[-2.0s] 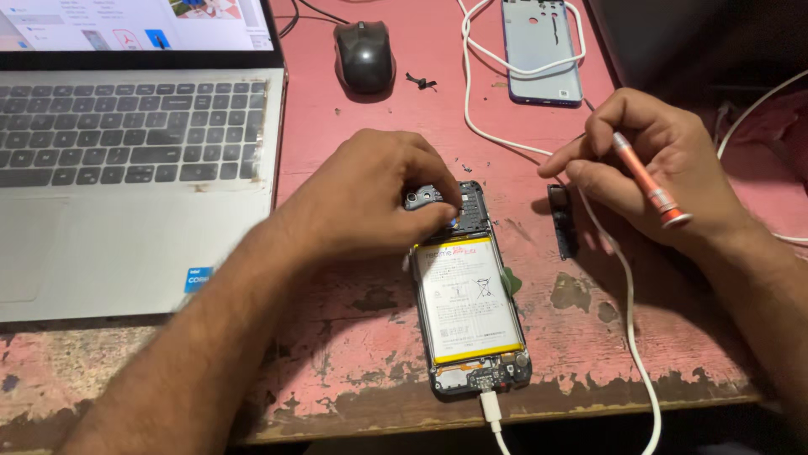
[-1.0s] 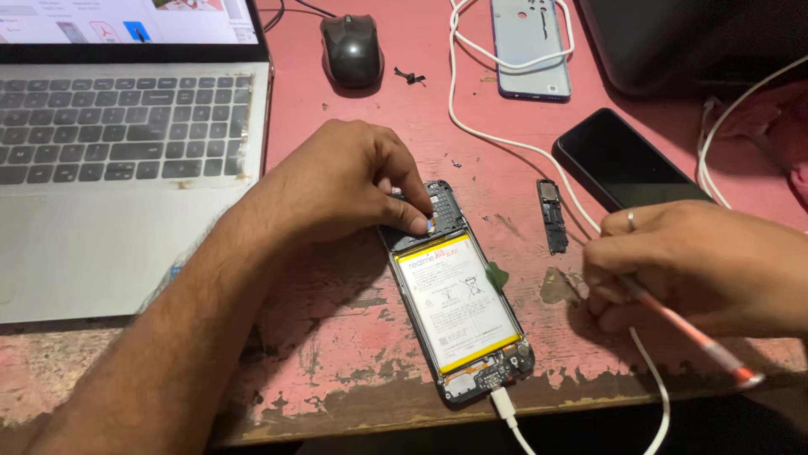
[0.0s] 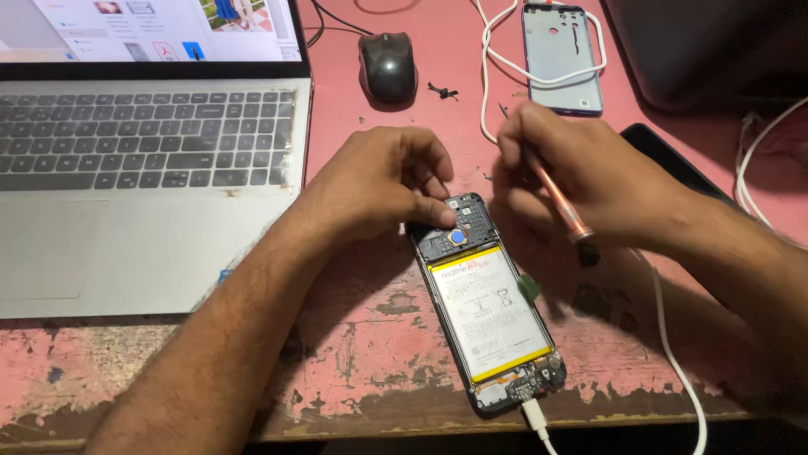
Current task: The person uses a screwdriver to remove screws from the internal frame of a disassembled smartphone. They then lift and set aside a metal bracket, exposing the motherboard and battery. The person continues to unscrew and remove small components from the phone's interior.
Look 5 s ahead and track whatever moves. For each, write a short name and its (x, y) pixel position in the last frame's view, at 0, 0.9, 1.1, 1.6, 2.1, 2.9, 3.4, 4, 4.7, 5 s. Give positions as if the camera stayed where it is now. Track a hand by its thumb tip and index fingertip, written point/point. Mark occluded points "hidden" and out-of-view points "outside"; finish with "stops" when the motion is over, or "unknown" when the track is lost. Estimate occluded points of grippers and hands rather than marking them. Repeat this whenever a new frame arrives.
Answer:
orange precision screwdriver: (549, 183) (528, 195) (529, 192) (544, 185) (550, 196) (560, 126) (550, 150) (561, 139) (538, 156) (547, 149)
left hand: (452, 220)/(444, 186) (456, 211)/(465, 195) (459, 210)/(461, 188) (461, 212)/(463, 196) (460, 206)/(462, 194) (456, 205)/(454, 176) (447, 199)/(452, 164) (450, 201)/(453, 169) (455, 204)/(450, 174) (454, 207)/(452, 175)
right hand: (512, 198)/(524, 166) (487, 202)/(504, 170) (489, 201)/(506, 167) (496, 202)/(520, 169) (504, 197)/(522, 177) (526, 159)/(601, 37) (504, 193)/(568, 103) (514, 171)/(587, 79) (514, 183)/(531, 95) (510, 179)/(524, 83)

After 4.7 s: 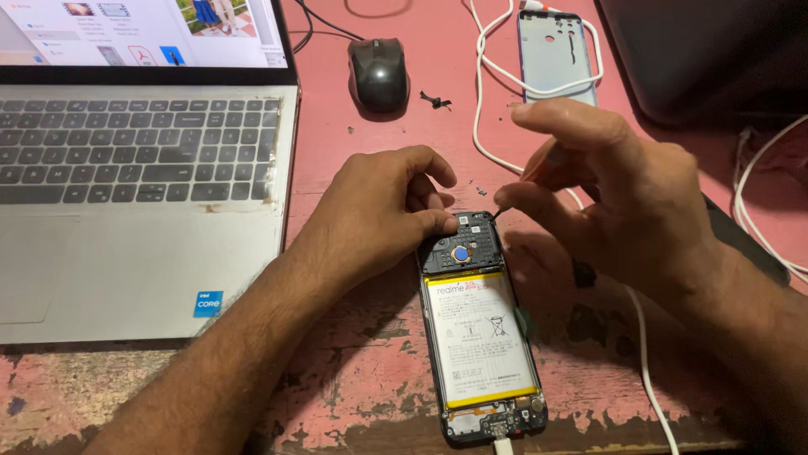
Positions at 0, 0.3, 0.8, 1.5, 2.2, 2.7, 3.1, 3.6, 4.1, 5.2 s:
orange precision screwdriver: (537, 171) (547, 165) (539, 167) (588, 99) (515, 152) (540, 142) (566, 126) (579, 120) (541, 127) (531, 212)
left hand: (451, 218)/(446, 186) (450, 221)/(448, 187) (464, 251)/(461, 227) (466, 255)/(467, 235) (468, 180)/(474, 176) (478, 196)/(475, 196) (474, 170)/(475, 191) (470, 176)/(468, 186) (447, 176)/(444, 172) (454, 257)/(495, 245)
right hand: (512, 198)/(530, 109) (507, 195)/(522, 98) (515, 191)/(513, 91) (557, 109)/(571, 29) (497, 182)/(502, 169) (520, 178)/(505, 153) (548, 135)/(619, 42) (557, 129)/(640, 47) (532, 128)/(575, 58) (508, 234)/(527, 169)

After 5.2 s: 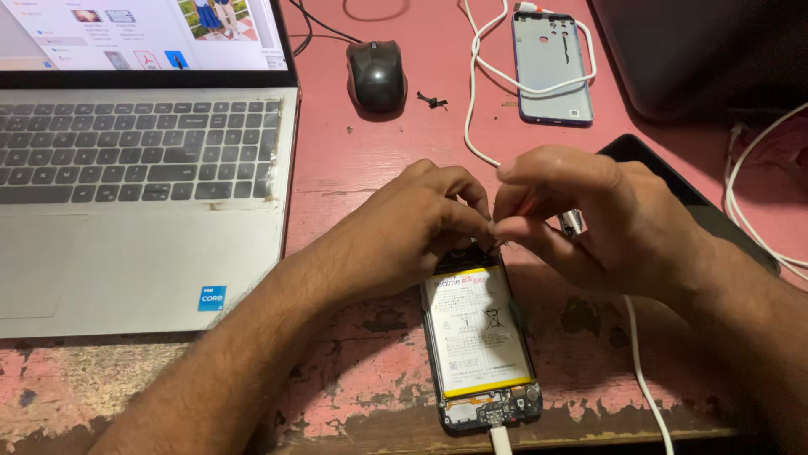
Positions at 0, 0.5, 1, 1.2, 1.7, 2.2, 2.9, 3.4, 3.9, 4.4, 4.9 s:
orange precision screwdriver: (525, 206) (522, 208) (522, 215) (517, 215) (527, 179) (508, 222) (553, 178) (569, 144) (558, 153) (510, 202) (492, 213)
left hand: (451, 253)/(492, 240) (447, 247)/(451, 197) (453, 251)/(463, 191) (451, 248)/(461, 187) (436, 237)/(449, 207) (451, 206)/(446, 198) (483, 205)/(482, 201) (480, 220)/(484, 214) (473, 223)/(474, 216) (447, 253)/(463, 253) (434, 246)/(458, 256)
right hand: (503, 229)/(521, 164) (524, 239)/(504, 158) (525, 252)/(481, 156) (508, 256)/(476, 162) (520, 186)/(512, 183) (516, 244)/(496, 221) (503, 198)/(517, 173) (551, 141)/(610, 60) (541, 163)/(607, 86) (474, 232)/(518, 131) (474, 237)/(501, 154)

